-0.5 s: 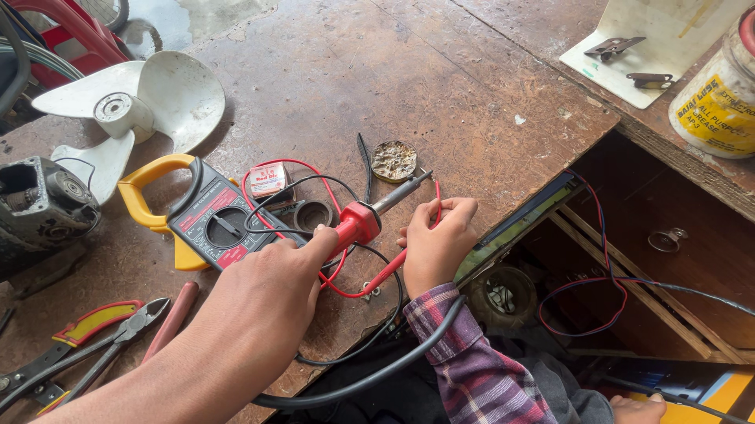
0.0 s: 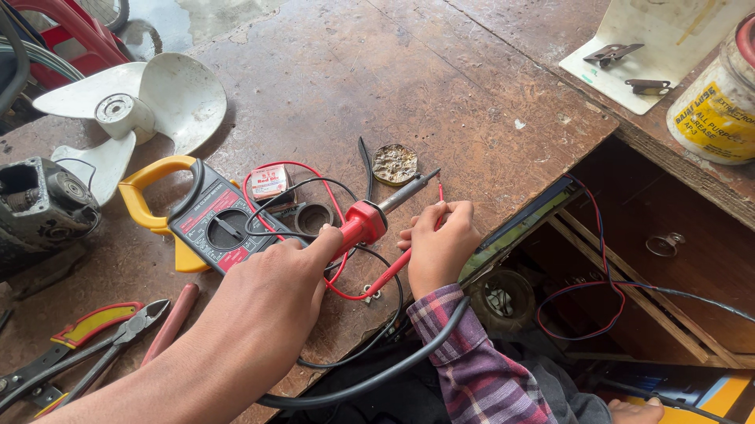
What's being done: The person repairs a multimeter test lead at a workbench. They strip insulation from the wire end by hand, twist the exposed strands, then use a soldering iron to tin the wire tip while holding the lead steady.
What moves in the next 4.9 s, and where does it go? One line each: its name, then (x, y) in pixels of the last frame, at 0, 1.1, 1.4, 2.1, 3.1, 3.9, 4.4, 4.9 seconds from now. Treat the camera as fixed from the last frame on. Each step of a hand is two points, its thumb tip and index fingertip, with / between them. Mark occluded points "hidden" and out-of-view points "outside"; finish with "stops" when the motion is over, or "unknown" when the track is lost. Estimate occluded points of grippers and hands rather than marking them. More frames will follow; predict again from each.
red-handled soldering iron: (366, 221) (373, 223) (378, 224) (400, 190) hidden (370, 139) (367, 146) (381, 182)
red multimeter test lead: (390, 272) (389, 267) (394, 268) (409, 268) (445, 292) (459, 246) stops
left hand: (320, 275)/(327, 242) (320, 281)/(337, 238) (325, 278)/(342, 241) (358, 251)/(348, 216) outside (339, 200)/(331, 177) (333, 212)/(334, 164) (336, 232)/(345, 184)
right hand: (434, 200)/(432, 211) (437, 202)/(425, 214) (441, 205)/(430, 216) (444, 204)/(434, 211) (513, 220)/(503, 230) (467, 166)/(465, 182) (470, 167)/(476, 176) (477, 170)/(482, 177)

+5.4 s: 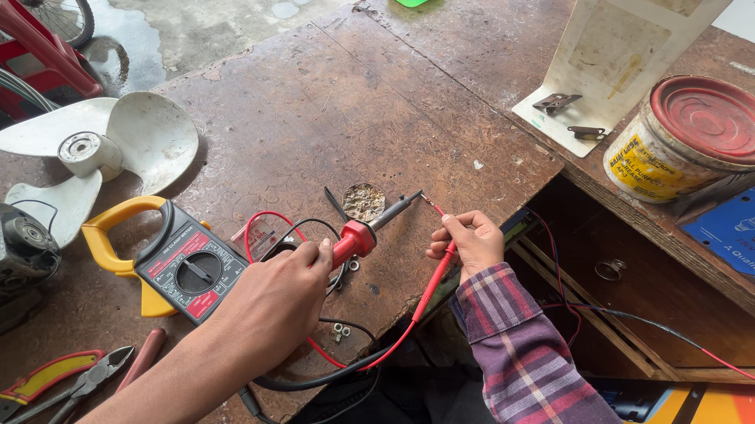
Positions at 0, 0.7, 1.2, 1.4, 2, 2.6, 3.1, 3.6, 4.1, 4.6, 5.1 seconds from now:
red-handled soldering iron: (359, 238) (362, 245) (372, 250) (371, 248) (370, 244) (366, 238) (367, 243) stops
left hand: (314, 289)/(325, 239) (315, 302)/(329, 247) (326, 304)/(337, 249) (327, 305)/(336, 248) (326, 293)/(336, 245) (327, 291)/(333, 240) (326, 295)/(333, 244) (328, 295)/(335, 246) (325, 296)/(334, 247) (325, 294)/(335, 246) (328, 290)/(334, 245)

